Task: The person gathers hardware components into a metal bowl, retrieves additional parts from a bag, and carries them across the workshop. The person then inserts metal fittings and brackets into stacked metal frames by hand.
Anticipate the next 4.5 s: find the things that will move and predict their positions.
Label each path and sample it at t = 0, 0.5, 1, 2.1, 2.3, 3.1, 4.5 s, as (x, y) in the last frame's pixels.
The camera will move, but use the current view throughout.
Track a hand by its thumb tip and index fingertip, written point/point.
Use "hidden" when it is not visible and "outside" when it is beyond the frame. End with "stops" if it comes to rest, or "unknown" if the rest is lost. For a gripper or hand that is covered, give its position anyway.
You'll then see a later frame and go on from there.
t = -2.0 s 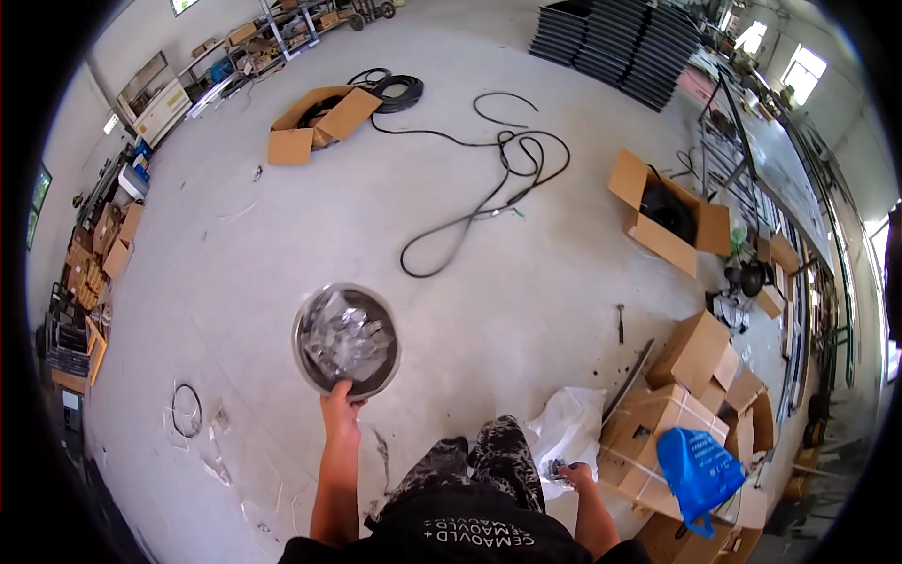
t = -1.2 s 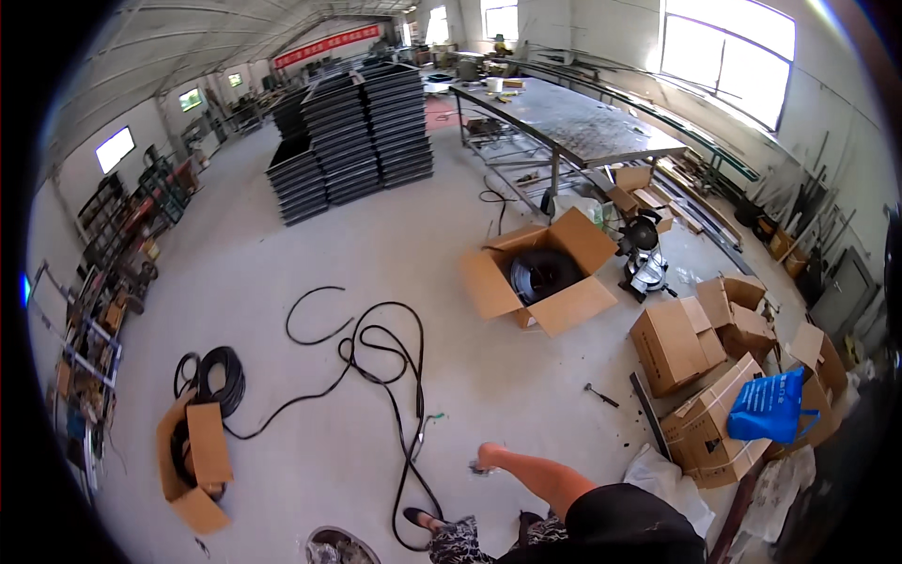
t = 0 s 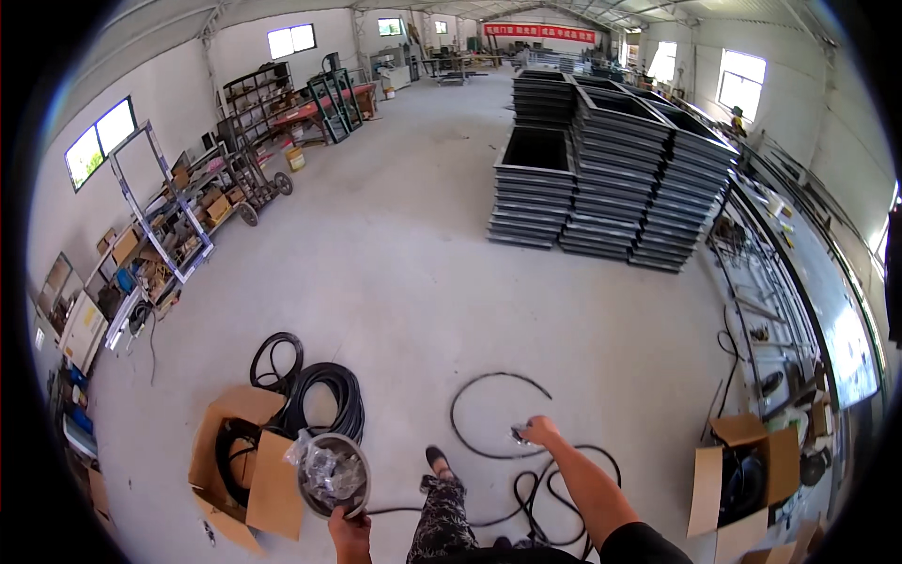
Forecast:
round metal bowl: (334, 475) (382, 277) (387, 218) (430, 123) (429, 123) (463, 98) (499, 86)
bunch of clear plastic hardware bags: (326, 467) (380, 272) (386, 215) (430, 122) (428, 122) (462, 97) (499, 85)
small clear bag of metal parts: (521, 434) (560, 458) (498, 285) (493, 181) (493, 150) (506, 152) (532, 102)
left hand: (342, 506)/(349, 501) (375, 298)/(381, 298) (383, 230)/(388, 231) (428, 126)/(430, 127) (429, 125)/(429, 127) (460, 100)/(461, 100) (498, 86)/(499, 87)
right hand: (519, 435)/(528, 430) (552, 461)/(564, 465) (494, 282)/(505, 286) (493, 179)/(498, 181) (493, 149)/(497, 150) (505, 152)/(508, 153) (532, 102)/(534, 103)

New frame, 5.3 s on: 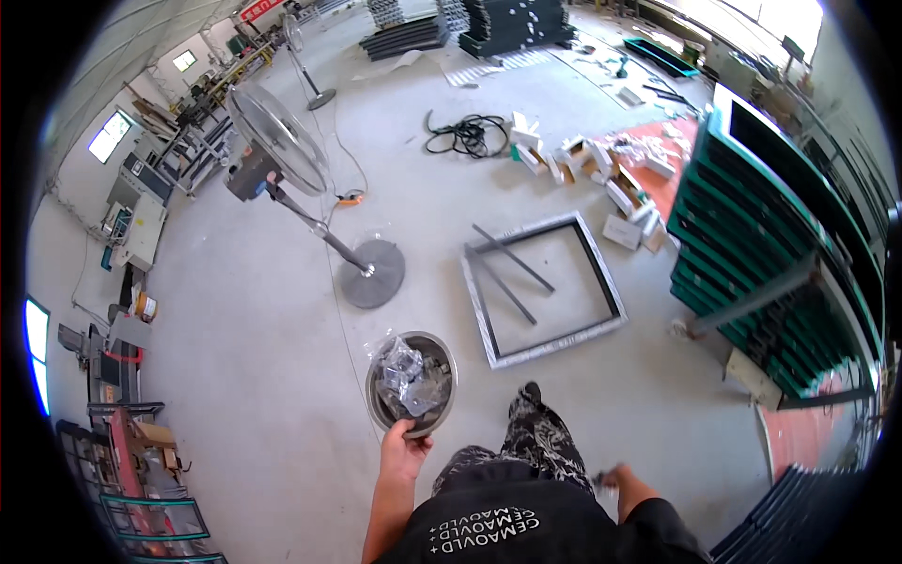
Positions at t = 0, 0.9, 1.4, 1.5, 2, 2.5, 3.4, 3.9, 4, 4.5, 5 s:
round metal bowl: (411, 385) (396, 147) (428, 87) (435, 75) (455, 46) (480, 27) (526, 3) outside outside outside outside
bunch of clear plastic hardware bags: (406, 375) (394, 143) (426, 85) (432, 72) (453, 44) (479, 26) (525, 1) outside outside outside outside
small clear bag of metal parts: (603, 482) (573, 311) (554, 191) (538, 126) (546, 125) (562, 103) (584, 75) (596, 74) (607, 68) (634, 44) (640, 36)
left hand: (408, 425)/(414, 421) (390, 162)/(395, 163) (420, 98)/(424, 99) (427, 83)/(432, 85) (448, 52)/(452, 54) (474, 31)/(477, 32) (523, 4)/(524, 5) outside outside outside outside
right hand: (601, 484)/(610, 483) (568, 312)/(582, 316) (545, 189)/(557, 194) (537, 129)/(544, 133) (542, 124)/(550, 127) (554, 142)/(557, 151) (583, 74)/(587, 77) (595, 71)/(597, 76) (605, 66)/(608, 71) (635, 44)/(637, 45) (637, 35)/(639, 38)

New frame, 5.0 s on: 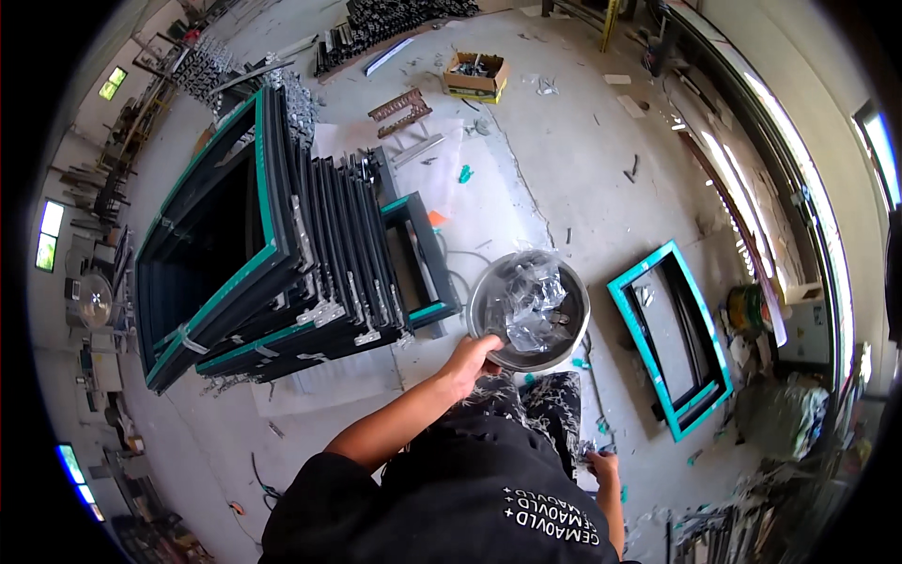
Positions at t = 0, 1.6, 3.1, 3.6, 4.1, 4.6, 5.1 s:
round metal bowl: (528, 312) (416, 120) (456, 168) (455, 188) (442, 182) (437, 180) (436, 178)
bunch of clear plastic hardware bags: (528, 300) (396, 88) (439, 162) (440, 180) (426, 172) (417, 166) (407, 150)
small clear bag of metal parts: (592, 454) (555, 126) (462, 153) (453, 164) hidden hidden hidden
left hand: (500, 341)/(507, 345) (434, 126)/(438, 133) (463, 175)/(468, 180) (458, 200)/(460, 204) (443, 194)/(442, 198) (441, 187)/(443, 190) (444, 185)/(444, 188)
right hand: (585, 452)/(588, 455) (552, 122)/(563, 119) (461, 149)/(463, 147) (453, 161)/(454, 160) (427, 164)/(422, 165) (439, 172)/(429, 176) (439, 180)/(430, 185)

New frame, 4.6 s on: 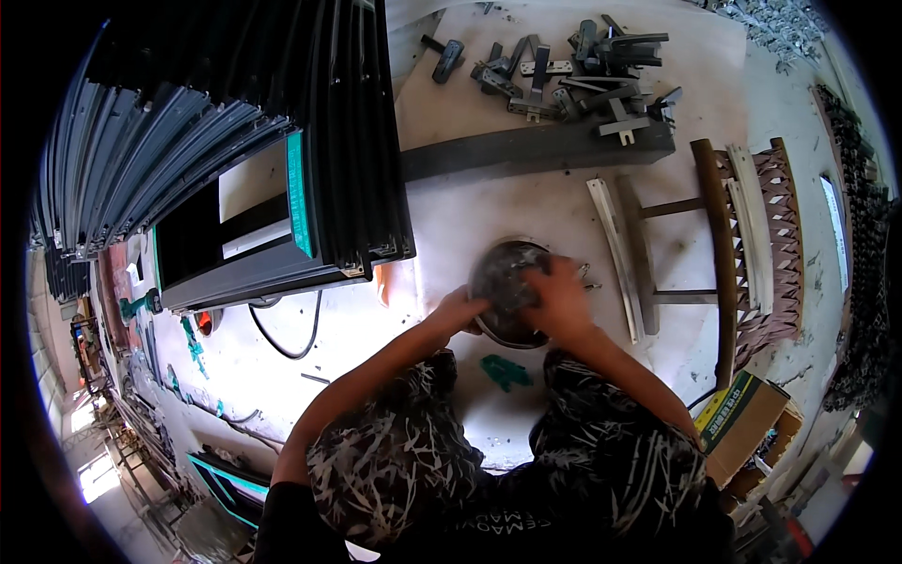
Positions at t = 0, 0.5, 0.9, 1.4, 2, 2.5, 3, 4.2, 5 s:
bunch of clear plastic hardware bags: (519, 279) (613, 277) stops
handful of small metal fittings: hidden hidden hidden hidden hidden (573, 271) (549, 276) (502, 283) (506, 302)
left hand: (490, 302)/(493, 296) (492, 311)/(497, 300) (462, 303)/(452, 289) (516, 292)/(529, 277) (503, 296)/(513, 281) (512, 294)/(522, 280) (521, 292)/(520, 274) (490, 256)/(491, 275) (502, 285)/(510, 282)
right hand: (534, 309)/(527, 276) (511, 302)/(501, 272) (586, 260)/(582, 230) (583, 271)/(580, 249) (550, 296)/(551, 290) (579, 280)/(571, 268) (572, 281)/(569, 261) (528, 317)/(526, 310) (533, 289)/(535, 273)

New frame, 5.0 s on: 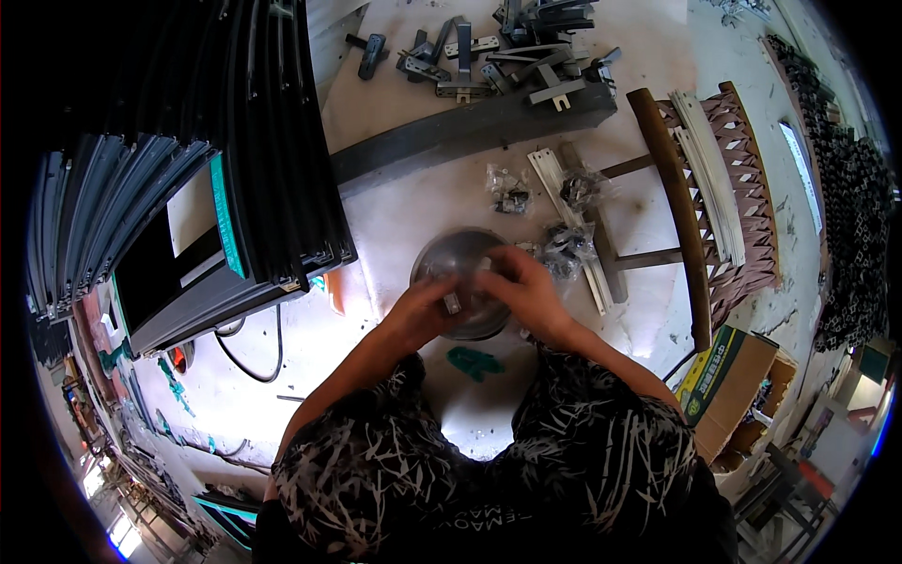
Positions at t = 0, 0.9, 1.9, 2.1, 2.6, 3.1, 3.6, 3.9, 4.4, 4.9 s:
handful of small metal fittings: (458, 295) (477, 189) (498, 195) (508, 201) (470, 203) (495, 215) (486, 218) (468, 231) (490, 223) (493, 211)
bundle of silver metal strips: (712, 176) (712, 176) (712, 176) (712, 176) (712, 176) (701, 161) (751, 171) (770, 168) (573, 208) (578, 153)
left hand: (450, 278)/(460, 273) (501, 225)/(487, 214) (523, 201)/(517, 197) (530, 210)/(521, 203) (486, 179)/(486, 193) (512, 181)/(515, 197) (500, 184)/(505, 201) (490, 186)/(506, 198) (523, 193)/(519, 201) (536, 218)/(520, 219)
right hand: (482, 277)/(484, 260) (534, 215)/(542, 166) (542, 231)/(555, 207) (553, 240)/(566, 217) (673, 229)/(690, 212) (701, 182)/(720, 169) (747, 181)/(751, 175) (771, 166)/(761, 160) (574, 207)/(565, 196) (556, 164)/(555, 159)

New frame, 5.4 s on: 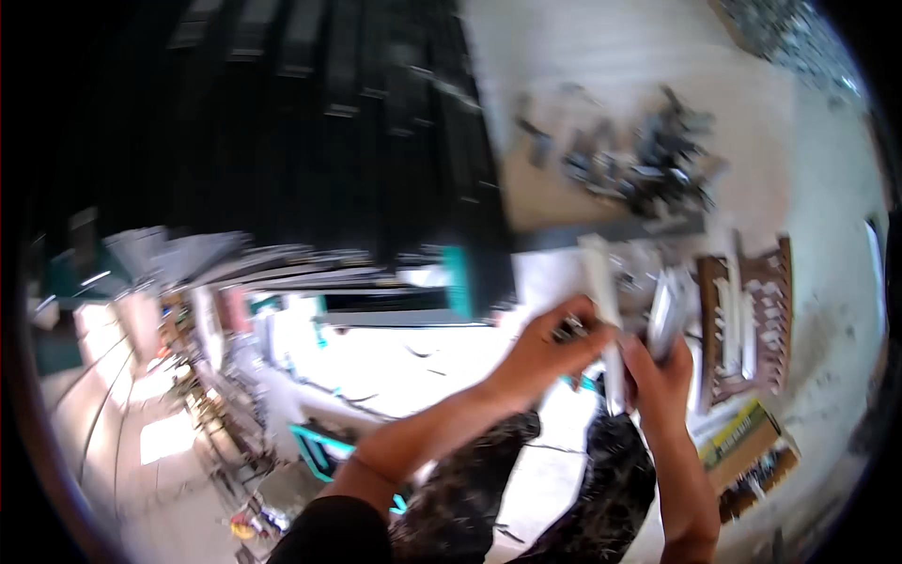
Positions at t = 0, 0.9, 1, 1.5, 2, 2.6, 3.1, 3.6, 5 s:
handful of small metal fittings: (568, 330) (299, 374) (263, 376) (130, 373) (118, 359) (113, 345) (158, 403) (153, 423) (113, 298)
bundle of silver metal strips: (662, 317) (235, 425) (236, 428) (236, 405) (227, 412) (200, 329) (236, 464) (213, 497) (134, 279)
flat silver metal strip: (605, 321) (341, 362) (304, 364) (161, 362) (149, 359) (141, 247) stops
left hand: (611, 336)/(603, 338) (184, 389)/(190, 397) (182, 385)/(189, 397) (147, 374)/(155, 388) (138, 360)/(140, 375) (122, 320)/(140, 331) (152, 383)/(183, 364) (140, 385)/(169, 380) (113, 280)/(131, 267)
right hand: (631, 341)/(639, 343) (195, 465)/(214, 441) (196, 465)/(216, 438) (186, 435)/(194, 414) (164, 419)/(174, 413) (142, 356)/(160, 360) (191, 449)/(199, 440) (198, 463)/(184, 440) (122, 318)/(130, 286)

